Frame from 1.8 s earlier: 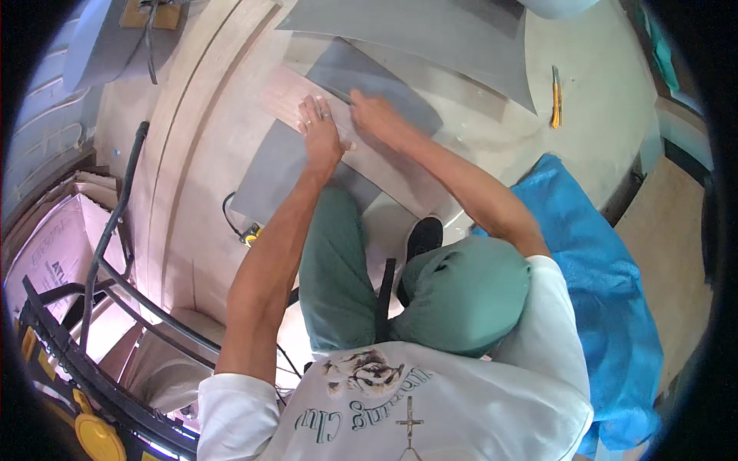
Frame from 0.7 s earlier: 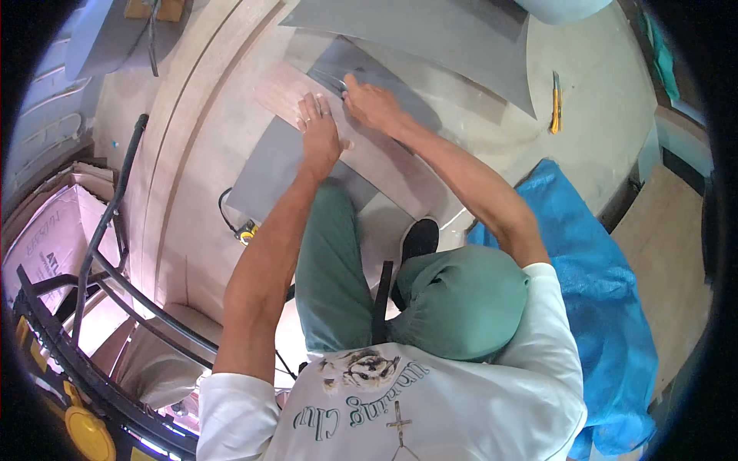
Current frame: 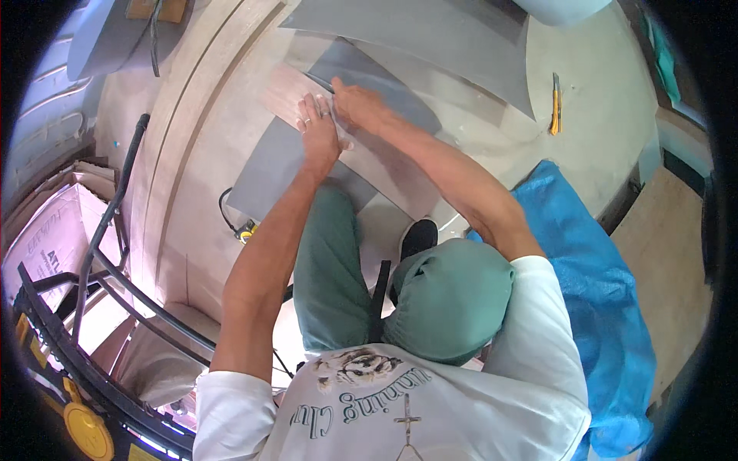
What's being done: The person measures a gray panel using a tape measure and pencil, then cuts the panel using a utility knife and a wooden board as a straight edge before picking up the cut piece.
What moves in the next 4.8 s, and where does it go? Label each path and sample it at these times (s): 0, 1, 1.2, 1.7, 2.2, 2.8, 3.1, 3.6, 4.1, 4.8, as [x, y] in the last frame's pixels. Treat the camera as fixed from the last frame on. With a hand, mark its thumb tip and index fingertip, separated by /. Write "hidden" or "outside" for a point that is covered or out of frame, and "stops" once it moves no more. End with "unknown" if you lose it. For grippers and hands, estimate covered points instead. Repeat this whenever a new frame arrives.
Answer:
large gray panel: [297, 157] [302, 156] [295, 158] [303, 151] [330, 174] [330, 174] [330, 174] [330, 174] [330, 174] [357, 158]
short wooden board: [357, 145] [358, 143] [351, 144] [365, 145] [371, 152] [348, 187] [372, 192] [377, 185] [198, 167] [240, 237]
yellow utility knife: [556, 105] [556, 105] [556, 105] [556, 105] [552, 100] [556, 109] [555, 118] [521, 182] [486, 178] [456, 190]
silver scoring knife: [323, 84] [462, 167] stops
left hand: [349, 146]/[321, 97] [351, 146]/[322, 96] [349, 147]/[317, 97] [350, 143]/[320, 95] [340, 140]/[316, 93] [344, 139]/[314, 92] [341, 156]/[363, 110] [323, 166]/[305, 113] [211, 154]/[174, 157] [323, 109]/[315, 93]
right hand: [339, 100]/[347, 96] [399, 90]/[410, 71] [371, 102]/[375, 95] [400, 111]/[406, 97] [556, 118]/[567, 120] [532, 101]/[530, 105] [541, 115]/[544, 116] [510, 193]/[509, 185] [482, 193]/[479, 186] [455, 205]/[452, 197]

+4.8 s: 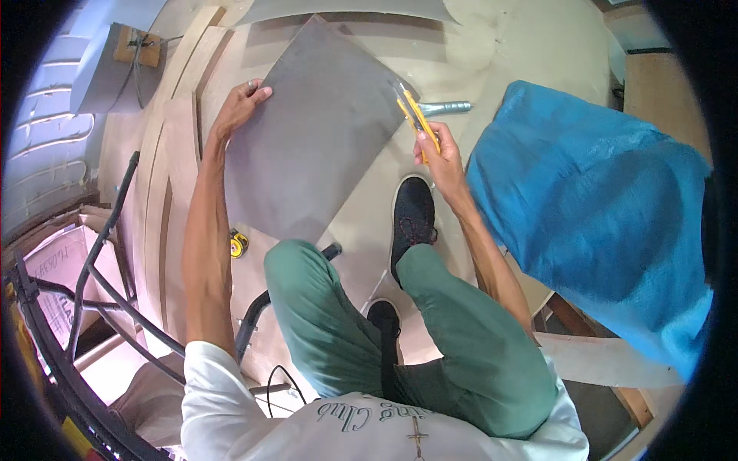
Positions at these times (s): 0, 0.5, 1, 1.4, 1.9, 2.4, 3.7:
large gray panel: [316, 133] [350, 149] [328, 153] [345, 149] [352, 152] [335, 149] [335, 152]
yellow utility knife: [416, 119] [434, 65] [411, 76] [424, 58] [421, 51] [394, 92] [382, 95]
left hand: [271, 91]/[265, 87] [308, 101]/[315, 99] [307, 84]/[303, 85] [317, 98]/[321, 95] [317, 94]/[321, 97] [311, 89]/[311, 83] [319, 89]/[312, 82]
right hand: [420, 131]/[417, 129] [446, 81]/[435, 76] [419, 108]/[428, 96] [428, 83]/[430, 78] [428, 74]/[431, 70] [403, 111]/[412, 110] [389, 117]/[405, 117]

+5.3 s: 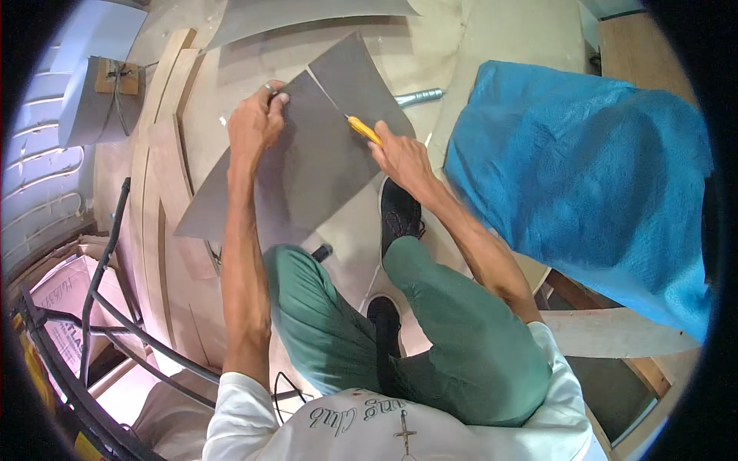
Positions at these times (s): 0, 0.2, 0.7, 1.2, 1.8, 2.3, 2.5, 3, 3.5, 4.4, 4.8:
large gray panel: [306, 161] [254, 152] [207, 130] [165, 142] [150, 171] [136, 235] [128, 245] [116, 300] [120, 290] hidden hidden
yellow utility knife: [362, 129] [376, 160] [385, 150] [402, 161] [402, 161] [381, 163] [379, 159] [254, 226] [240, 259] [489, 171] [535, 292]
silver scoring knife: [415, 98] [415, 98] [415, 98] [415, 98] [415, 98] [354, 165] [345, 186] [214, 267] [212, 281] hidden hidden
yellow and black tape measure: [229, 259] [229, 259] [229, 259] [229, 259] [229, 259] [229, 259] [229, 259] [229, 259] [227, 263] [451, 137] [463, 295]
narrow gray panel strip: hidden [329, 79] [329, 79] [331, 78] [329, 70] [316, 94] stops
left hand: [283, 97]/[280, 89] [216, 82]/[213, 73] [110, 125]/[107, 119] [99, 234]/[101, 226] [95, 277]/[94, 275] [98, 312]/[95, 306] [87, 323]/[83, 319] [90, 367]/[85, 362] [104, 387]/[98, 384] unknown
right hand: [374, 146]/[385, 137] [387, 173]/[397, 165] [401, 150]/[413, 137] [363, 108]/[372, 93] [398, 89]/[393, 73] [403, 153]/[406, 139] [392, 160]/[396, 145] [271, 217]/[258, 207] [247, 263]/[229, 255] [425, 184]/[432, 140] [479, 305]/[449, 216]

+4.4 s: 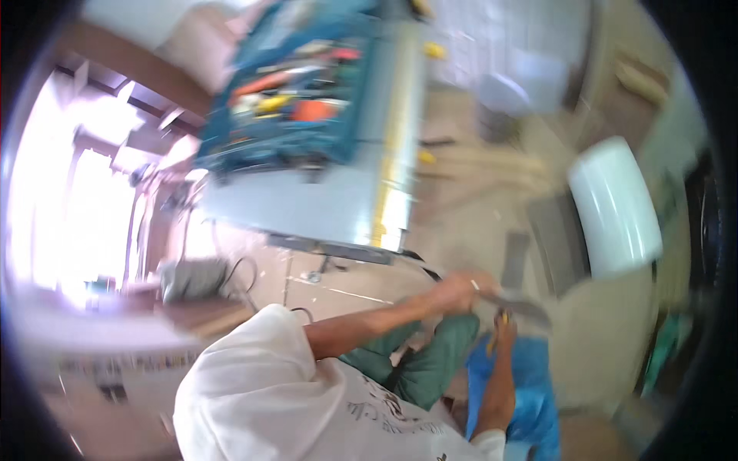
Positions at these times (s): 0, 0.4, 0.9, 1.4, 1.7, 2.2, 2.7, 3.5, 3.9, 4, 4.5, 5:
large gray panel: [521, 309] [469, 319] [253, 289] [176, 315] [164, 318] [140, 289] [129, 271] [138, 254] [150, 242] [150, 242] [148, 256] [136, 274]
yellow utility knife: [497, 334] [481, 344] [317, 307] [196, 267] [191, 248] [175, 222] [173, 205] [153, 209] [139, 205] [136, 209] [125, 226] [120, 225]
silver scoring knife: hidden hidden hidden hidden [172, 246] [162, 221] [163, 200] [146, 204] [133, 197] [129, 201] [121, 222] [117, 223]
yellow and black tape measure: [504, 318] [476, 326] [306, 298] [188, 266] [185, 248] [171, 224] [170, 202] [152, 204] [138, 200] [135, 203] [125, 222] [120, 224]
left hand: [467, 293]/[482, 286] [365, 344]/[377, 327] [163, 332]/[157, 320] [124, 346]/[124, 345] [121, 334]/[123, 334] [106, 298]/[108, 298] [99, 272]/[100, 271] [112, 262]/[113, 263] [124, 254]/[126, 257] [124, 254]/[126, 257] [129, 265]/[132, 270] [123, 276]/[126, 281]
right hand: [487, 315]/[500, 315] [468, 337]/[485, 321] [320, 316]/[324, 287] [195, 274]/[200, 254] [189, 254]/[197, 238] [174, 228]/[180, 216] [171, 207]/[179, 196] [153, 207]/[158, 199] [139, 202]/[144, 194] [136, 206]/[141, 199] [127, 225]/[129, 217] [122, 227]/[124, 219]

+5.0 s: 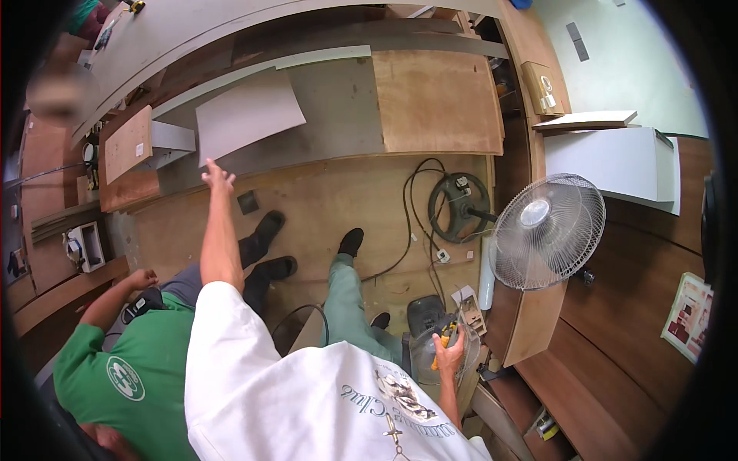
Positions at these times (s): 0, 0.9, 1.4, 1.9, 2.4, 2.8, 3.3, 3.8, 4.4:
yellow utility knife: [442, 346] [443, 301] [435, 215] [434, 128] [430, 122] [430, 122] hidden hidden hidden
silver scoring knife: [453, 334] [453, 271] [448, 210] [447, 120] [441, 100] [441, 100] hidden hidden hidden
yellow and black tape measure: [447, 339] [451, 287] [405, 168] [410, 114] [413, 112] [431, 134] hidden hidden hidden
left hand: [212, 158]/[209, 168] [452, 275]/[451, 272] [409, 177]/[391, 166] [409, 129]/[399, 111] [405, 123]/[397, 104] [413, 162]/[408, 156] [457, 315]/[456, 307] [457, 350]/[455, 343] [461, 405]/[460, 400]
right hand: [435, 336]/[459, 324] [438, 290]/[453, 267] [437, 198]/[437, 203] [437, 123]/[440, 129] [396, 211]/[398, 210] [403, 303]/[403, 299] [371, 390]/[370, 385] [394, 430]/[395, 426] [368, 448]/[369, 444]

